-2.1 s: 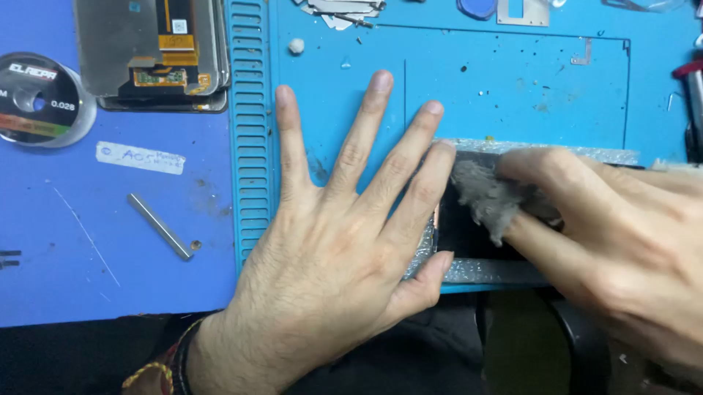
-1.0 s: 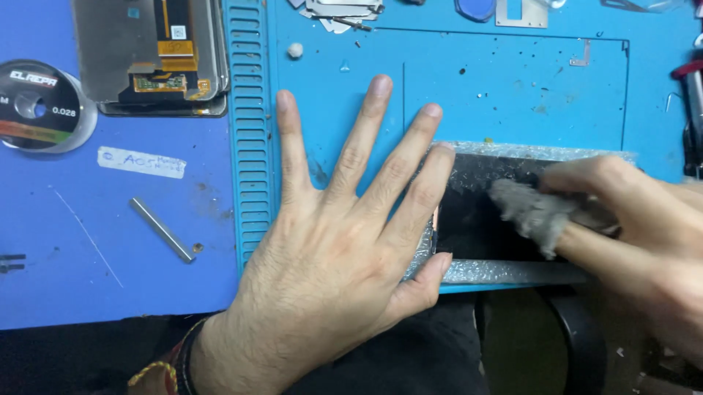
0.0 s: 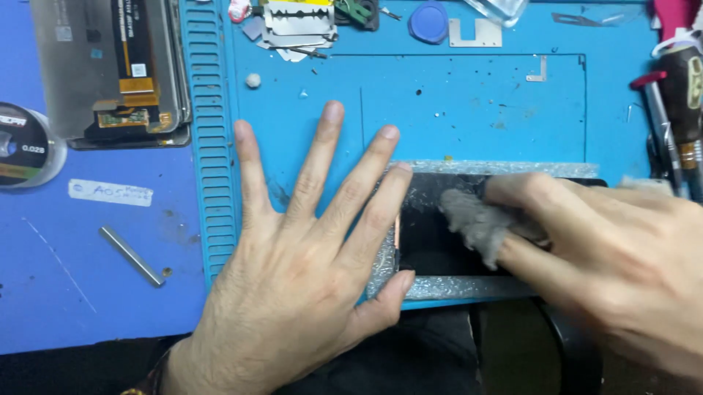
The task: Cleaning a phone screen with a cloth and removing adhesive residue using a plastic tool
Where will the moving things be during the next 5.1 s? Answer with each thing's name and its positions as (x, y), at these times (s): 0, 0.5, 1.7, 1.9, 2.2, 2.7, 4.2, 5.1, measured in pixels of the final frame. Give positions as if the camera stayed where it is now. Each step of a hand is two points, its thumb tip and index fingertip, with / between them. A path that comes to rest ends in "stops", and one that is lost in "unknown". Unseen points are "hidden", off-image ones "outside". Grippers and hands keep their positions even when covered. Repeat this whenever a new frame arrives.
grey cleaning cloth: (479, 223) (458, 219) (522, 209) (484, 200) (500, 208) (475, 208) (480, 223) (431, 212)
left hand: (417, 274)/(405, 170) (409, 271)/(402, 167) (412, 274)/(402, 169) (411, 269)/(401, 167) (409, 269)/(405, 165) (410, 270)/(404, 164) (409, 266)/(402, 164) (409, 273)/(383, 168)
right hand: (515, 252)/(477, 219) (499, 241)/(467, 224) (542, 255)/(518, 214) (515, 237)/(490, 204) (535, 250)/(500, 210) (508, 231)/(485, 212) (513, 254)/(476, 229) (464, 237)/(451, 232)

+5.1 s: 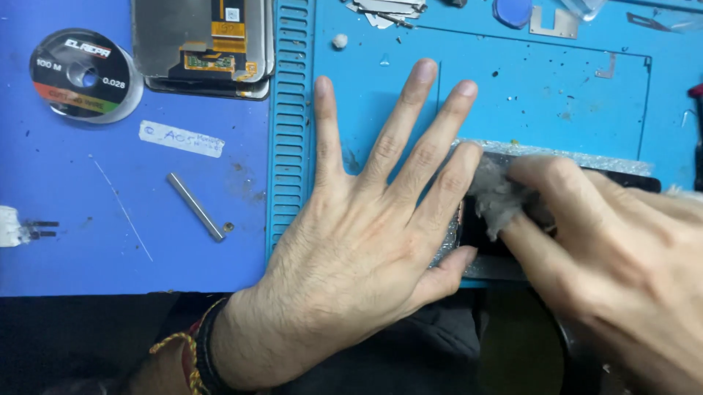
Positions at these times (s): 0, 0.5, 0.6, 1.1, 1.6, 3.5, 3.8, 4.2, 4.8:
grey cleaning cloth: (497, 194) (504, 201) (495, 241) (494, 225) (496, 208) hidden outside outside outside
left hand: (468, 253)/(467, 143) (471, 257)/(468, 145) (468, 256)/(467, 145) (468, 253)/(467, 146) (467, 255)/(468, 145) (609, 267)/(671, 174) (620, 283)/(678, 179) (623, 278)/(699, 185) outside
right hand: (531, 220)/(516, 215) (543, 216)/(507, 199) (534, 250)/(501, 219) (534, 241)/(506, 223) (531, 252)/(489, 206) unknown

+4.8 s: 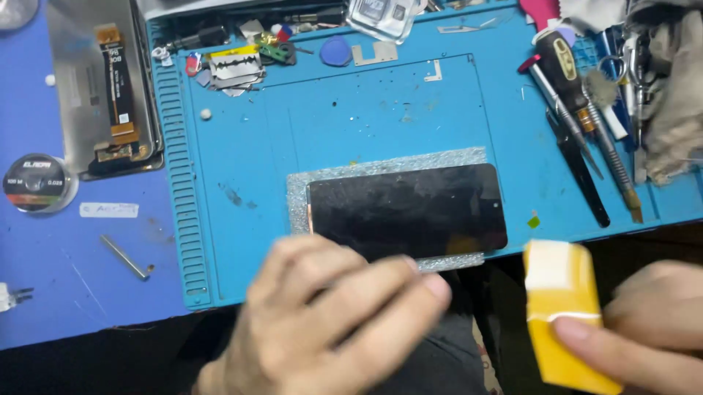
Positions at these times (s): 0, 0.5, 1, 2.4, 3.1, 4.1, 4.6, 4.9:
yellow plastic sheet: (565, 313) (444, 368) (476, 213) (415, 197) (434, 201) (441, 198) (434, 198) (424, 195)
left hand: (401, 339)/(436, 288) (432, 342)/(422, 351) (378, 275)/(375, 190) (393, 248)/(357, 175) (398, 272)/(357, 175) (392, 272)/(352, 176) stops
right hand: (581, 387)/(554, 320) outside/(464, 342) (497, 241)/(484, 209) (440, 229)/(433, 203) (461, 218)/(436, 198) (471, 221)/(450, 194) (474, 228)/(439, 202) (456, 219)/(431, 194)

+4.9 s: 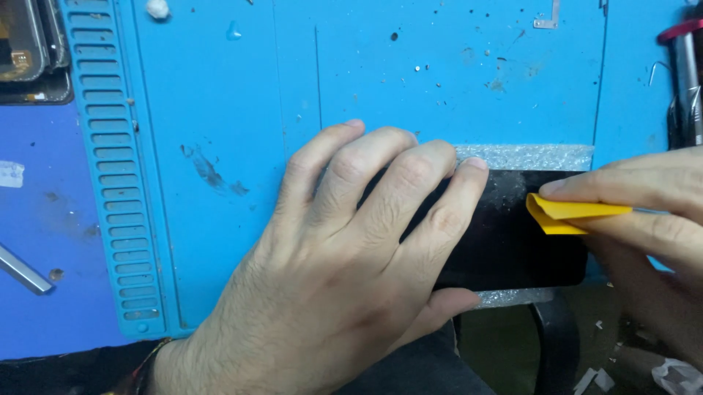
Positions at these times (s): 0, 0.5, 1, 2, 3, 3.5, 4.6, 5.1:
yellow plastic sheet: (568, 214) (558, 211) (549, 210) (538, 209) (535, 206) (535, 208) (565, 211) (580, 214)
left hand: (462, 304)/(470, 161) (463, 311)/(469, 165) (461, 309)/(473, 162) (461, 307)/(472, 165) (461, 310)/(468, 165) (468, 302)/(467, 165) (458, 316)/(474, 169) (458, 322)/(473, 171)
right hand: (570, 244)/(548, 202) (566, 235)/(546, 197) (564, 226)/(534, 196) (546, 239)/(522, 196) (533, 225)/(522, 200) (531, 227)/(524, 203) (561, 233)/(552, 207) (576, 233)/(561, 203)

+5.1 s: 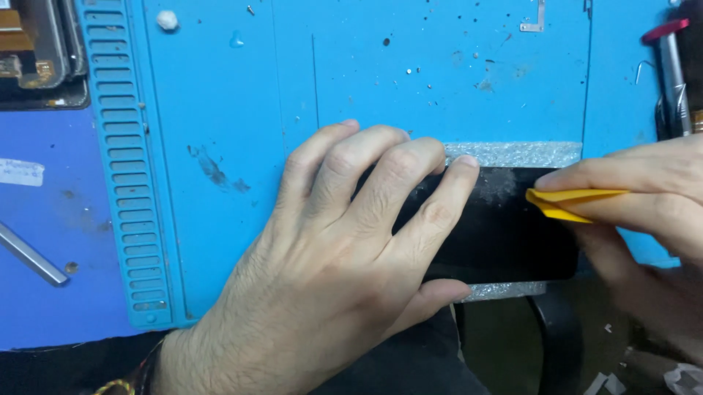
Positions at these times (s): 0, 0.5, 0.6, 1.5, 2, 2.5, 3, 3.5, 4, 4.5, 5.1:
yellow plastic sheet: (567, 203) (518, 195) (534, 202) (558, 205) (533, 202) (531, 201) (533, 202) (559, 206) (555, 213) (534, 209) (547, 215)
right hand: (564, 222)/(549, 193) (549, 222)/(532, 192) (550, 222)/(531, 189) (554, 225)/(544, 200) (535, 215)/(520, 199) (530, 215)/(520, 196) (534, 219)/(522, 198) (562, 226)/(550, 205) (558, 231)/(542, 209) (541, 227)/(521, 203) (553, 233)/(538, 212)

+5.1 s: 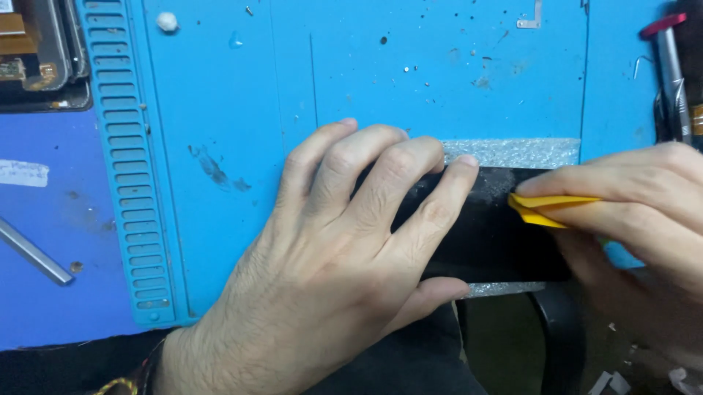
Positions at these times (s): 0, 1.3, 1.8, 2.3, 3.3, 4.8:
yellow plastic sheet: (543, 208) (514, 199) (519, 202) (522, 213) (519, 223) (533, 222)
left hand: (454, 308)/(459, 161) (453, 303)/(457, 161) (453, 302)/(455, 161) (459, 304)/(453, 167) (471, 300)/(444, 166) (461, 300)/(451, 166)
right hand: (548, 227)/(533, 207) (548, 228)/(531, 199) (519, 211)/(506, 198) (521, 226)/(512, 205) (521, 235)/(514, 214) (526, 233)/(521, 218)

